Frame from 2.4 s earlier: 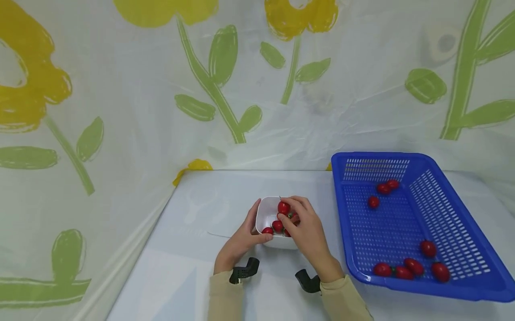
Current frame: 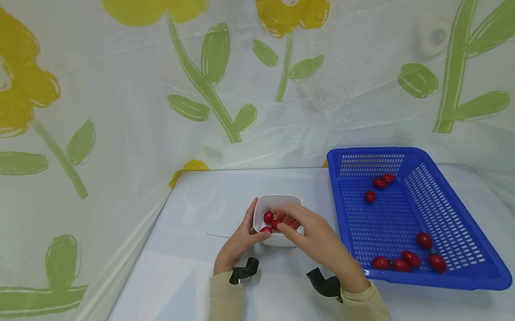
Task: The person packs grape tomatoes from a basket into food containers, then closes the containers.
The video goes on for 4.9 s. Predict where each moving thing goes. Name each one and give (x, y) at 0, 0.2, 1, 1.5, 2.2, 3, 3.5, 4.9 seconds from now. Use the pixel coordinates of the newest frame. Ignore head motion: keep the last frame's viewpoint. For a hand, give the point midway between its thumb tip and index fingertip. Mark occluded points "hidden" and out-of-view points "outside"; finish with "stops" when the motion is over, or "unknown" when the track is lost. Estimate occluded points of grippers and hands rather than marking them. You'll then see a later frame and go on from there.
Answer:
red grape tomato: (381, 263) (381, 263) (381, 263) (381, 263) (379, 263) (376, 260) (371, 237) (344, 206)
right hand: (274, 219) (280, 220) (320, 234) (355, 233) (372, 255) (374, 263) (368, 238) (341, 208)

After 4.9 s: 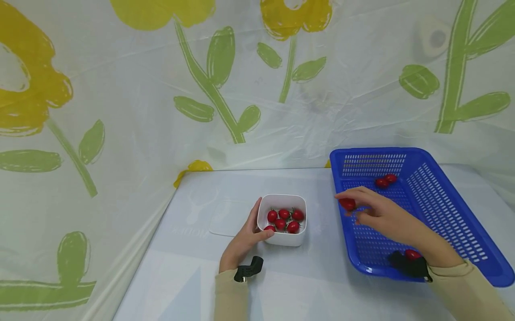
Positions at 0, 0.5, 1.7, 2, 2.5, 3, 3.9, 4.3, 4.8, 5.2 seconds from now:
red grape tomato: (348, 203) (327, 203) (284, 208) (278, 212) (275, 216) (268, 225) stops
right hand: (344, 205) (322, 205) (278, 209) (273, 213) (272, 217) (273, 217) (273, 213) (277, 213) (291, 210) (310, 215)

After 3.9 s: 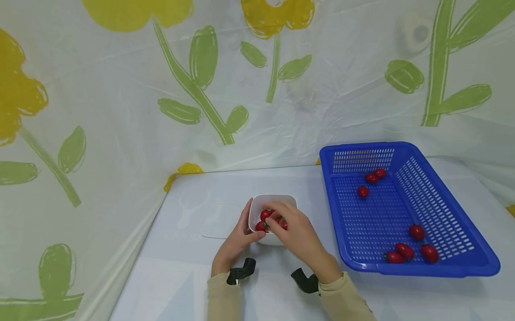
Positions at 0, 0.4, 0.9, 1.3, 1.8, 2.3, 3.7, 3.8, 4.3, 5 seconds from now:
red grape tomato: (395, 258) (395, 258) (395, 258) (395, 258) (395, 258) (395, 258) (385, 247) (382, 242) (366, 227) (345, 218)
right hand: (263, 215) (266, 215) (281, 212) (300, 216) (338, 227) (370, 235) (380, 251) (376, 246) (361, 229) (340, 220)

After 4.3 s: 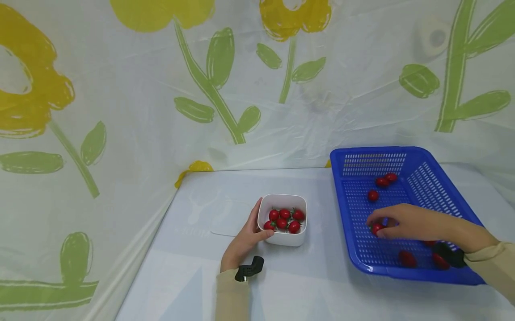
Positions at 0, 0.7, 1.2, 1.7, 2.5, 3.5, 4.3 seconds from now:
red grape tomato: (377, 229) (357, 220) (333, 215) (310, 203) (296, 208) (298, 216) (300, 226)
right hand: (372, 232) (351, 221) (329, 215) (305, 205) (291, 208) (291, 217) (292, 218)

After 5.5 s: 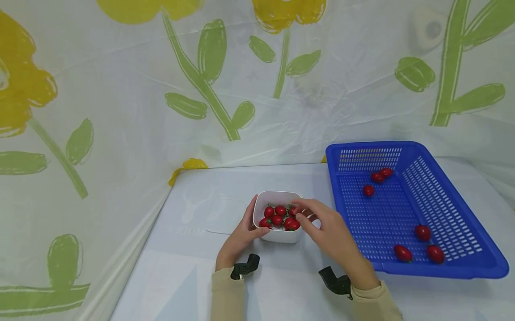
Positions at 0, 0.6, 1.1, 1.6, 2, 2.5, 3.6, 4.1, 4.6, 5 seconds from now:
red grape tomato: (403, 253) (403, 253) (403, 253) (403, 253) (403, 253) (403, 253) (394, 253) (387, 234) (382, 224) (376, 216)
right hand: (293, 211) (310, 222) (336, 223) (364, 225) (378, 236) (385, 233) (395, 258) (382, 237) (376, 230) (370, 220)

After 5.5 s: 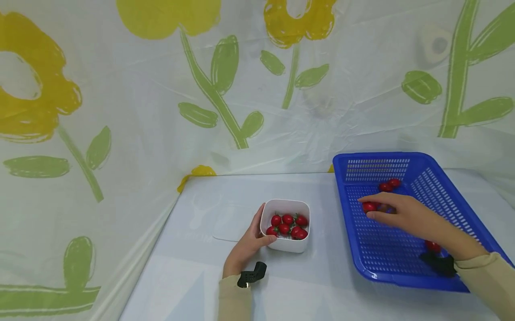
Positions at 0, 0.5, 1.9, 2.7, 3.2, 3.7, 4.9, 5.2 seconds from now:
red grape tomato: (369, 207) (355, 204) (306, 211) (298, 215) (298, 217) (297, 220) hidden hidden
right hand: (364, 209) (350, 205) (301, 212) (293, 218) stops

